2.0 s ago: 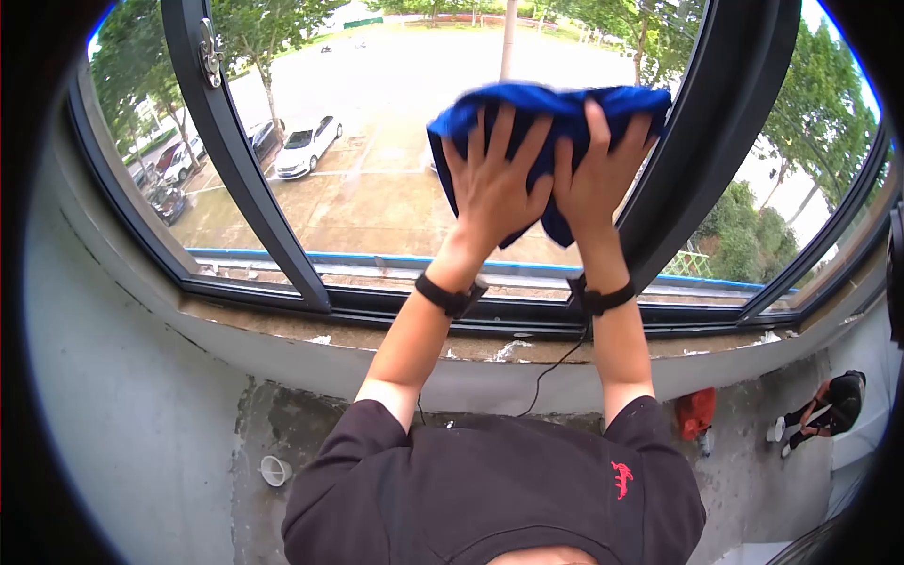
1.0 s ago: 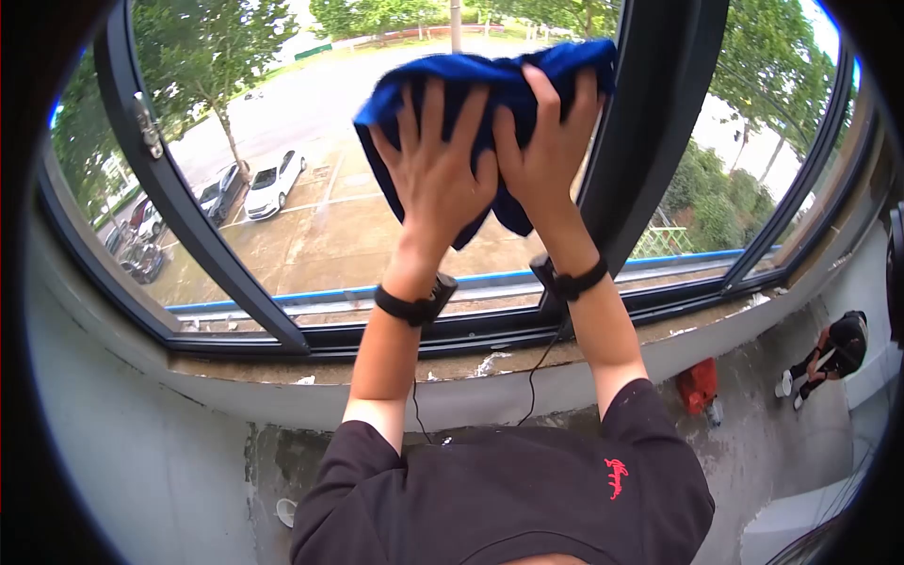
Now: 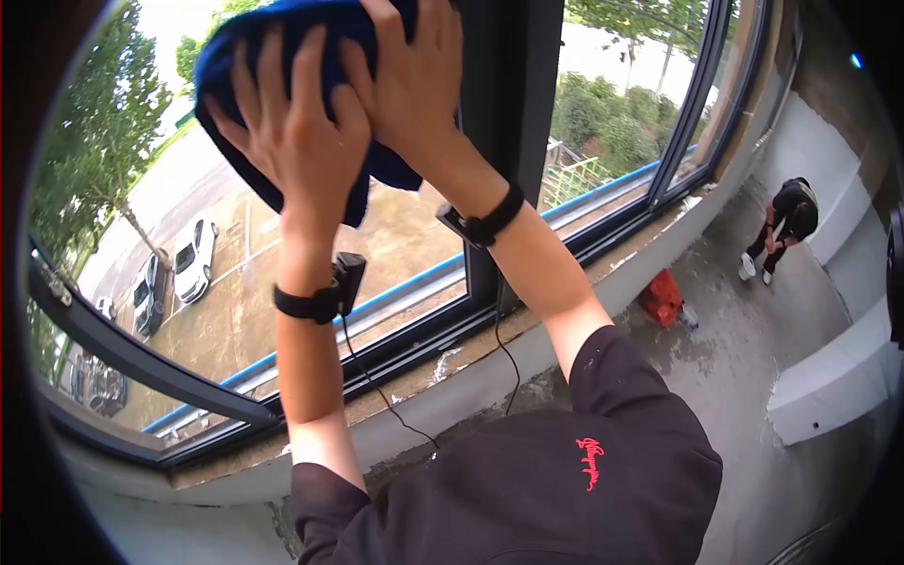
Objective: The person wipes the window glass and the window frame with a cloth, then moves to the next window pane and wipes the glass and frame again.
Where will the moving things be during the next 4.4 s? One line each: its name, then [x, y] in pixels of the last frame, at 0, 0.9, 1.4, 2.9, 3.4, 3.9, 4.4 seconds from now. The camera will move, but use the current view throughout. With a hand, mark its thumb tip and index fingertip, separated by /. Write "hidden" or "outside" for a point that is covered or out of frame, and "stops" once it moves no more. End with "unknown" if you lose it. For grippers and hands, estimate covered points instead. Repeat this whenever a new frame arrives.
blue cloth: [318, 85] [396, 234] [374, 139] [400, 277] [273, 138] [380, 299] [262, 77]
left hand: [329, 92]/[330, 41] [398, 264]/[383, 240] [384, 170]/[362, 138] [406, 303]/[400, 286] [291, 174]/[273, 129] [386, 319]/[378, 301] [302, 105]/[271, 34]
right hand: [344, 62]/[369, 5] [400, 248]/[404, 216] [384, 149]/[397, 106] [412, 285]/[413, 250] [293, 127]/[295, 72] [391, 303]/[388, 274] [304, 40]/outside

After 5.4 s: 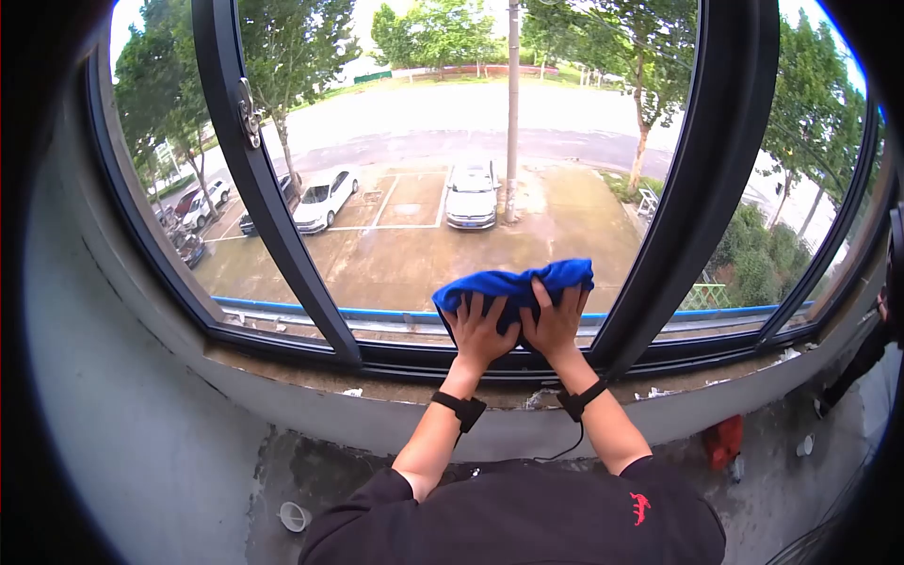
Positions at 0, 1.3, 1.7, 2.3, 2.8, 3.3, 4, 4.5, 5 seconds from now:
blue cloth: [514, 290] [411, 286] [429, 340] [503, 324] [650, 318] [622, 303] [471, 321] [390, 317] [307, 357]
dark-framed sliding window sash: [466, 177] [466, 177] [466, 177] [466, 177] [466, 177] [466, 177] [482, 199] [436, 191] [411, 193]
left hand: [511, 321]/[502, 293] [420, 317]/[403, 287] [431, 348]/[417, 330] [522, 328]/[496, 303] [659, 319]/[649, 292] [616, 308]/[620, 293] [488, 309]/[453, 289] [401, 311]/[386, 294] [332, 357]/[321, 354]
right hand: [521, 304]/[531, 275] [421, 301]/[418, 272] [487, 397]/[492, 385] [574, 534]/[570, 534] [649, 500]/[642, 501] [667, 340]/[671, 315] [592, 276]/[650, 242] [519, 264]/[568, 234] [406, 286]/[446, 247]

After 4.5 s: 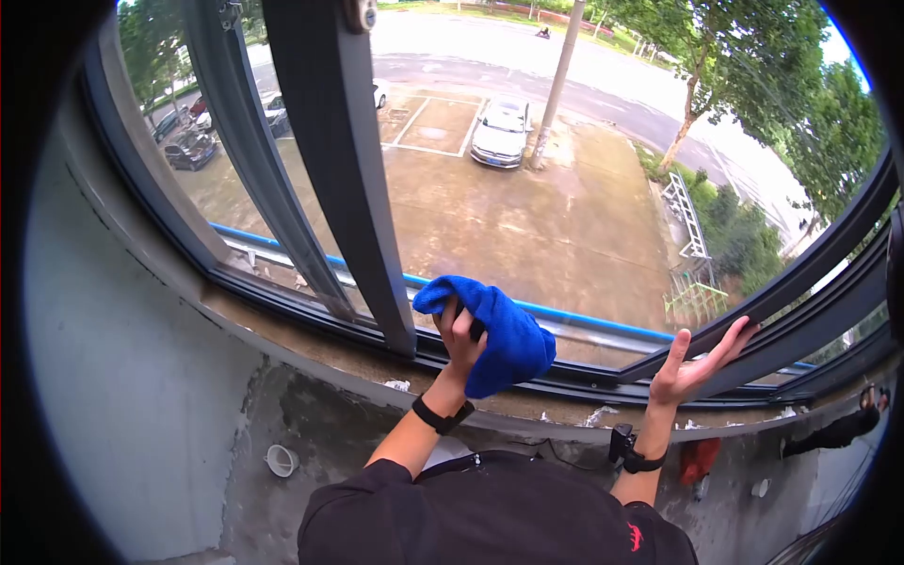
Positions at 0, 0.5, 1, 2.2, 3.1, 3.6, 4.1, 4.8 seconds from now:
blue cloth: [492, 332] [377, 393] [341, 457] [266, 412] [326, 322] [380, 332] [385, 345] [538, 463]
dark-framed sliding window sash: [600, 184] [603, 195] [617, 221] [415, 193] [554, 186] [559, 200] [569, 191] [634, 285]
left hand: [506, 326]/[491, 300] [421, 399]/[403, 393] [322, 437]/[325, 420] [324, 430]/[307, 409] [360, 324]/[348, 303] [406, 301]/[406, 278] [401, 326]/[392, 303] [553, 449]/[571, 416]
right hand: [691, 329]/[748, 317] [564, 332]/[639, 298] [378, 323]/[427, 242] [540, 339]/[573, 307] [658, 376]/[688, 375] [630, 392]/[669, 382] [612, 399]/[660, 382] [537, 492]/[595, 433]

